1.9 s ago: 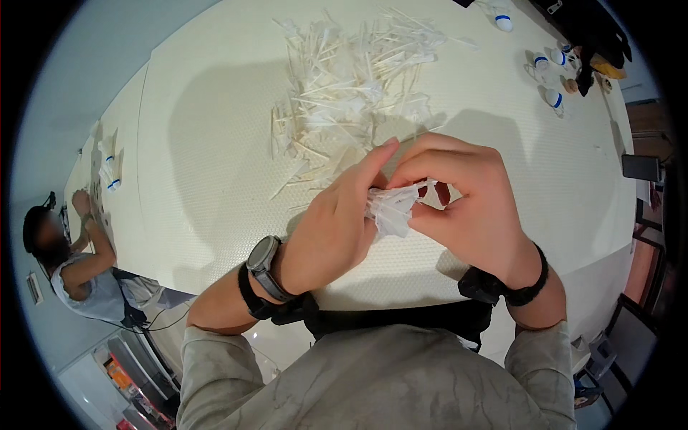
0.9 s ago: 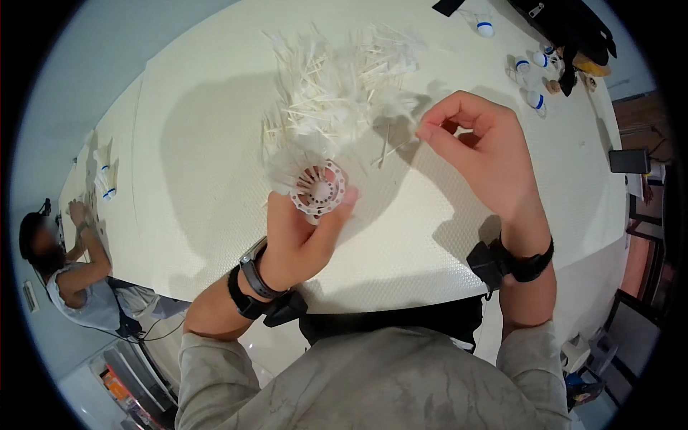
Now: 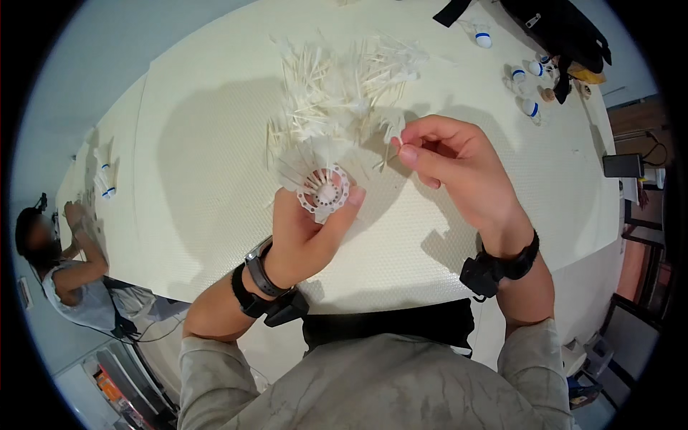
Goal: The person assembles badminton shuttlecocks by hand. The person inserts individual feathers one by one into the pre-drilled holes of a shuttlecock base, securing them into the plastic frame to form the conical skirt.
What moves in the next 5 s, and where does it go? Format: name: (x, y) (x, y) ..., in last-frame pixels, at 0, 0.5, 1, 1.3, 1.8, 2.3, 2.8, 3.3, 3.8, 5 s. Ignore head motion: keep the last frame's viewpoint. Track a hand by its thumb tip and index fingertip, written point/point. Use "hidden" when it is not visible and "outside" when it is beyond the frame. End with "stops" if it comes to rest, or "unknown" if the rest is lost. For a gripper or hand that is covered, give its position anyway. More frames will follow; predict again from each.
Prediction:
partly assembled shuttlecock with white plastic frame: (321, 189) (318, 193) (321, 203) (318, 210) (321, 207) (339, 197) (351, 207) (352, 211) (347, 207) (359, 216)
white feather: (397, 131) (387, 145) (391, 170) (387, 170) (389, 171) (417, 161) (412, 166) (411, 173) (405, 182) (411, 166)
left hand: (352, 198)/(347, 194) (360, 203)/(363, 191) (363, 212)/(362, 198) (355, 207)/(354, 198) (353, 205)/(350, 195) (367, 211)/(360, 189) (362, 215)/(357, 198) (362, 220)/(358, 200) (377, 218)/(370, 189) (376, 234)/(372, 202)
right hand: (405, 153)/(392, 141) (390, 174)/(382, 164) (375, 196)/(370, 187) (384, 177)/(380, 172) (379, 183)/(381, 177) (426, 157)/(426, 152) (415, 170)/(418, 158) (414, 177)/(418, 162) (419, 179)/(419, 165) (419, 153)/(417, 167)

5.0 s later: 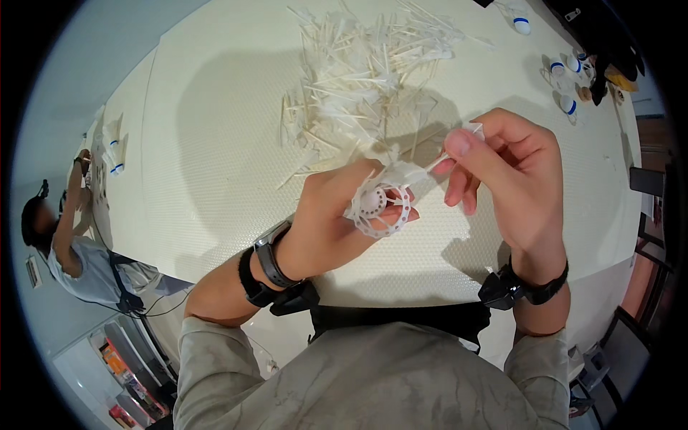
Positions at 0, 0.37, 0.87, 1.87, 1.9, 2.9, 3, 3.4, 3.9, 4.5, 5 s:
partly assembled shuttlecock with white plastic frame: (381, 204) (381, 204) (383, 205) (381, 198) (381, 198) (383, 203) (383, 204) (386, 205) (385, 207) (404, 214) (399, 203)
white feather: (446, 155) (449, 162) (447, 158) (432, 177) (433, 177) (426, 173) (424, 179) (428, 179) (427, 186) (448, 190) (445, 177)
left hand: (398, 225)/(397, 189) (397, 217)/(390, 187) (398, 216)/(386, 180) (401, 219)/(395, 187) (402, 217)/(395, 186) (398, 223)/(371, 178) (400, 221)/(371, 178) (402, 227)/(375, 182) (401, 235)/(377, 180) (400, 225)/(397, 144) (405, 212)/(395, 132)
right hand: (457, 140)/(453, 156) (458, 136)/(454, 154) (457, 139)/(456, 151) (454, 173)/(460, 161) (452, 177)/(458, 162) (441, 180)/(445, 169) (438, 192)/(441, 180) (439, 196)/(445, 182) (436, 197)/(444, 179) (422, 219)/(413, 197) (414, 200)/(411, 178)

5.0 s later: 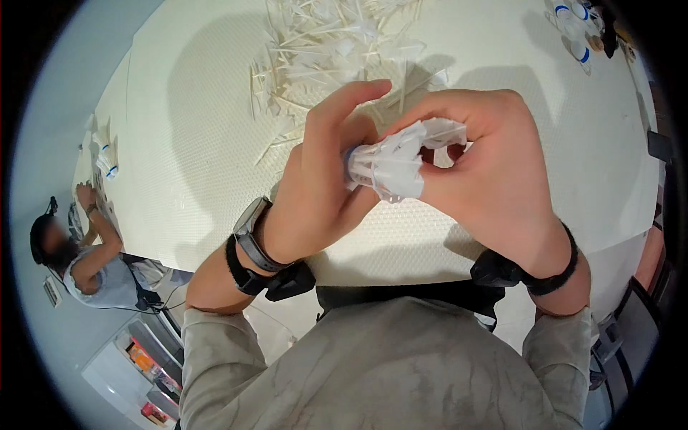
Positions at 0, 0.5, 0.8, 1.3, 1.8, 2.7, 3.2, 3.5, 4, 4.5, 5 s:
partly assembled shuttlecock with white plastic frame: (389, 167) (379, 161) (386, 171) (288, 121) (257, 99) (300, 152) (303, 142) (322, 138) (339, 148) (347, 161) (339, 150)
white feather: (443, 132) (432, 123) (431, 137) hidden hidden hidden hidden hidden hidden hidden hidden
white feather: (426, 84) (426, 84) (426, 84) (426, 84) (402, 89) (408, 108) (403, 94) (435, 84) (430, 91) (434, 107) (412, 99)
left hand: (400, 177)/(372, 82) (393, 176)/(372, 88) (393, 187)/(376, 103) (354, 148)/(324, 95) (302, 99)/(298, 96) (353, 150)/(353, 137) (355, 145)/(355, 135) (363, 138)/(343, 115) (366, 152)/(349, 122) (371, 159)/(349, 128) (370, 155)/(359, 117)
right hand: (407, 162)/(401, 136) (409, 162)/(403, 140) (402, 178)/(404, 162) (437, 94)/(423, 75) (418, 98)/(413, 96) (392, 127)/(382, 77) (408, 98)/(400, 94) (450, 92)/(443, 77) (440, 106)/(439, 88) (438, 123)/(439, 103) (430, 123)/(420, 96)

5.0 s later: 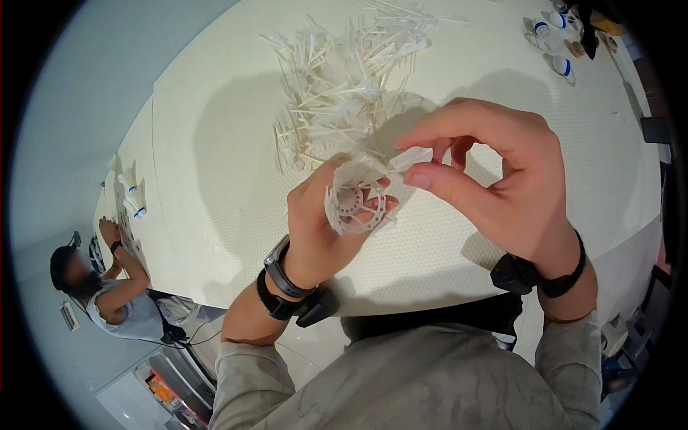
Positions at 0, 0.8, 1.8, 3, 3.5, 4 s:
partly assembled shuttlecock with white plastic frame: (357, 198) (358, 212) (360, 193) (363, 212) (369, 207) (370, 205)
white feather: (407, 160) (410, 180) (404, 158) (402, 183) stops
left hand: (382, 200)/(371, 169) (370, 194)/(359, 170) (391, 207)/(368, 165) (393, 229)/(374, 186) (391, 222)/(374, 180) (396, 225)/(377, 181)
right hand: (426, 172)/(415, 153) (417, 217)/(425, 180) (440, 151)/(429, 149) (420, 180)/(419, 171) (417, 182)/(415, 173) (414, 179)/(411, 173)

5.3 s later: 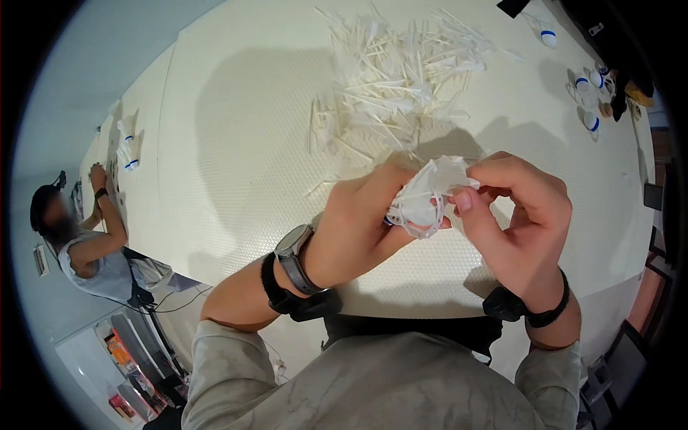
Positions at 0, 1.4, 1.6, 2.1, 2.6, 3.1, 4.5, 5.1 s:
partly assembled shuttlecock with white plastic frame: (421, 202) (426, 201) (427, 200) (367, 184) (376, 179) (371, 177) (294, 175) (295, 186)
white feather: (467, 160) (467, 160) (467, 160) (467, 160) (455, 161) (444, 172) (443, 160) (450, 171)
left hand: (431, 225)/(426, 183) (434, 230)/(426, 188) (445, 237)/(427, 191) (402, 206)/(398, 184) (411, 201)/(403, 187) (402, 189)/(404, 169) (377, 177)/(341, 168) (390, 191)/(351, 178)
right hand: (463, 199)/(468, 185) (473, 191)/(471, 179) (479, 193)/(472, 180) (495, 154)/(499, 140) (464, 162)/(466, 154) (454, 172)/(458, 163) (467, 158)/(458, 124) (448, 177)/(442, 166)

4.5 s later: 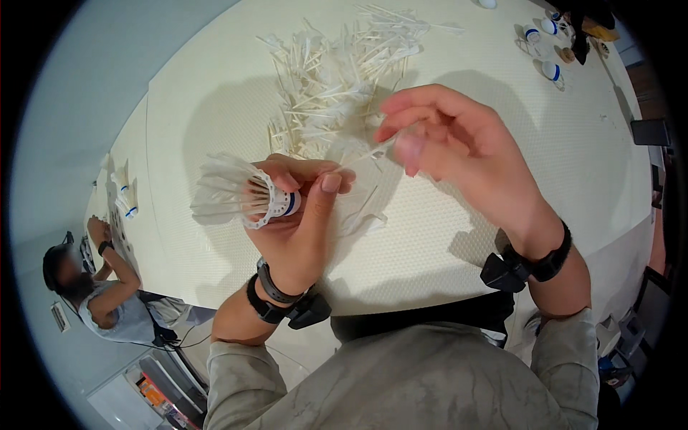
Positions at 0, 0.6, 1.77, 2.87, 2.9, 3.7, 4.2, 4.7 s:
partly assembled shuttlecock with white plastic frame: (254, 197) (256, 206) (356, 202) (370, 212) (370, 212) (369, 211) (361, 207) (365, 214)
white feather: (371, 153) (383, 161) (422, 160) (418, 182) (418, 180) (412, 170) (400, 166) (396, 177)
left hand: (330, 182)/(292, 182) (345, 192)/(302, 189) (376, 207)/(365, 166) (385, 209)/(377, 165) (385, 209)/(376, 165) (380, 208)/(380, 170) (384, 208)/(374, 165) (389, 215)/(378, 170)
right hand: (402, 144)/(390, 113) (392, 166)/(386, 157) (445, 153)/(440, 145) (438, 186)/(433, 173) (436, 187)/(432, 174) (425, 182)/(432, 155) (435, 167)/(432, 157) (427, 173)/(424, 169)

